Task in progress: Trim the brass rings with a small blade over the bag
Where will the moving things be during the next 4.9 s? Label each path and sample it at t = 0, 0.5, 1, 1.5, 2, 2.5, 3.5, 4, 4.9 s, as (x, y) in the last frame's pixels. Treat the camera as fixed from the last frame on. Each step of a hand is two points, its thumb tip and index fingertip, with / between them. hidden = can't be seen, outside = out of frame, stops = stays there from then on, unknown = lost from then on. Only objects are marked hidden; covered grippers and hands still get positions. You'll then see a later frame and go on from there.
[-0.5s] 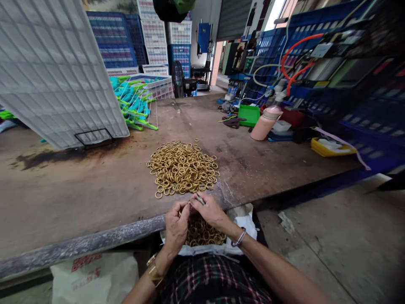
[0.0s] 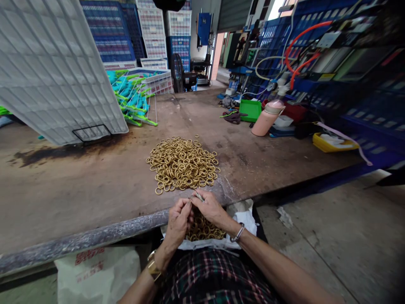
small blade with white wrapped handle: (198, 196) (195, 204) (192, 206) (190, 188) (193, 187) (202, 183) (198, 191) (195, 200) (197, 192)
handful of brass rings: (189, 221) (185, 221) (182, 221) (178, 220) (178, 217) (182, 210) (188, 214) (187, 216) (193, 240)
brass ring: hidden hidden hidden hidden hidden (195, 181) (190, 197) (190, 198) hidden
left hand: (190, 202)/(192, 207) (190, 202)/(191, 208) (191, 206)/(189, 214) (181, 204)/(182, 208) (180, 203)/(180, 207) (184, 196)/(184, 198) (190, 197)/(192, 203) (189, 197)/(189, 203) (198, 220)/(197, 229)
right hand: (192, 197)/(193, 203) (197, 206)/(193, 207) (199, 205)/(193, 202) (195, 190)/(189, 185) (197, 188)/(192, 185) (197, 181)/(195, 184) (190, 192)/(194, 198) (195, 201)/(192, 202) (201, 195)/(196, 191)

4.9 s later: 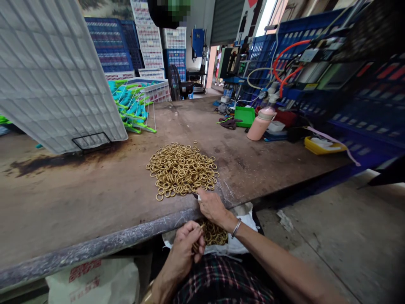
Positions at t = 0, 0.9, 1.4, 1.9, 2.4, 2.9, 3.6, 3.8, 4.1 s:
small blade with white wrapped handle: (197, 197) (189, 188) (203, 199) (210, 209) (206, 214) (204, 211) stops
handful of brass rings: (196, 246) hidden hidden hidden (193, 233) (194, 233) (194, 224) stops
brass ring: hidden hidden (196, 200) (201, 211) (196, 216) (195, 215) (196, 206) (197, 206) hidden
left hand: (200, 225)/(199, 234) (194, 223)/(195, 222) unknown
right hand: (201, 200)/(196, 196) (191, 191)/(186, 186) (200, 200)/(198, 197) (205, 210)/(204, 209) (199, 216)/(200, 217) (194, 213)/(197, 213) (201, 212)/(197, 213) (203, 214)/(197, 212) (203, 215)/(198, 213)

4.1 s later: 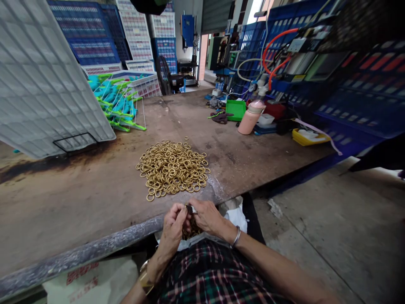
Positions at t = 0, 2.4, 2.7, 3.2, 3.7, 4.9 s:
small blade with white wrapped handle: (192, 209) hidden hidden hidden (203, 192) (191, 202)
right hand: (195, 213)/(190, 210) (185, 173)/(184, 173) unknown

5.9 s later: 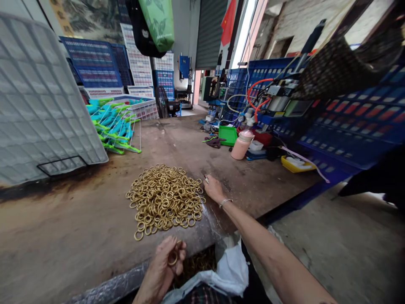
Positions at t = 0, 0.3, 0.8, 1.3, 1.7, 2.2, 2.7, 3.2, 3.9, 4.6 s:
small blade with white wrapped handle: (206, 178) (202, 176) (198, 204) (189, 230) (186, 235) (185, 233) (181, 246) (181, 246) (184, 238) (180, 248)
handful of brass rings: (173, 257) (172, 257) (176, 248) (174, 255) (173, 261) (172, 268) (171, 270) stops
brass ring: hidden hidden (193, 204) (177, 239) (177, 242) (176, 244) (175, 245) (175, 245) (175, 247) hidden
left hand: (176, 235)/(178, 243) (173, 238)/(175, 245) (178, 230)/(179, 233) (176, 241)/(178, 244) (176, 244)/(178, 251) (174, 245)/(176, 254) (172, 245)/(172, 253) (173, 246)/(174, 253) (174, 248)/(173, 256) (172, 247)/(172, 256)
right hand: (206, 181)/(205, 181) (203, 180)/(202, 179) (194, 204)/(191, 204) (181, 232)/(182, 244) (177, 238)/(179, 244) (179, 239)/(177, 246) (183, 252)/(178, 252) (185, 248)/(178, 246) (188, 244)/(182, 239) (186, 251)/(179, 247)

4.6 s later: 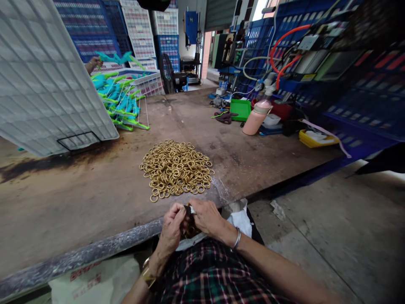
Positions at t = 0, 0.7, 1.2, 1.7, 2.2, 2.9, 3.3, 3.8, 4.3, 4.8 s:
small blade with white wrapped handle: (190, 209) (202, 192) (202, 188) (200, 192) (197, 195) (193, 205) (192, 203) (184, 193) (194, 188) (194, 191)
handful of brass rings: (184, 225) (180, 220) (177, 220) hidden hidden hidden hidden (173, 218) (171, 214) hidden
brass ring: hidden hidden hidden hidden hidden hidden hidden hidden (186, 191) (185, 201)
right hand: (196, 211)/(190, 209) (205, 197)/(200, 191) (205, 191)/(202, 188) (193, 198)/(194, 199) (191, 197)/(196, 204) (196, 208)/(192, 209) (199, 205)/(194, 203) (188, 196)/(185, 192) (189, 188)/(188, 192) (187, 198)/(187, 196)

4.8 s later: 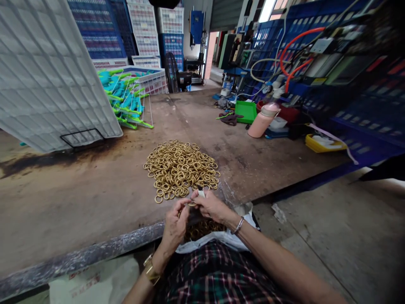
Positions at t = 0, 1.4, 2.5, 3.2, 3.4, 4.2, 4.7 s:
small blade with white wrapped handle: (201, 193) (194, 208) (188, 195) (191, 190) (199, 187) (196, 196) (197, 202)
handful of brass rings: hidden hidden (178, 223) (174, 220) (178, 216) (183, 219) (186, 222)
brass ring: hidden hidden hidden hidden (191, 192) (188, 201) (191, 202)
left hand: (190, 205)/(191, 201) (188, 204)/(187, 211) (180, 206)/(181, 212) (175, 203)/(174, 211) (179, 200)/(179, 200) (189, 204)/(190, 207) (191, 204)/(189, 209)
right hand: (193, 200)/(193, 198) (197, 209)/(192, 209) (189, 199)/(187, 192) (191, 191)/(187, 190) (191, 187)/(189, 192) (189, 197)/(192, 204) (195, 201)/(191, 203)

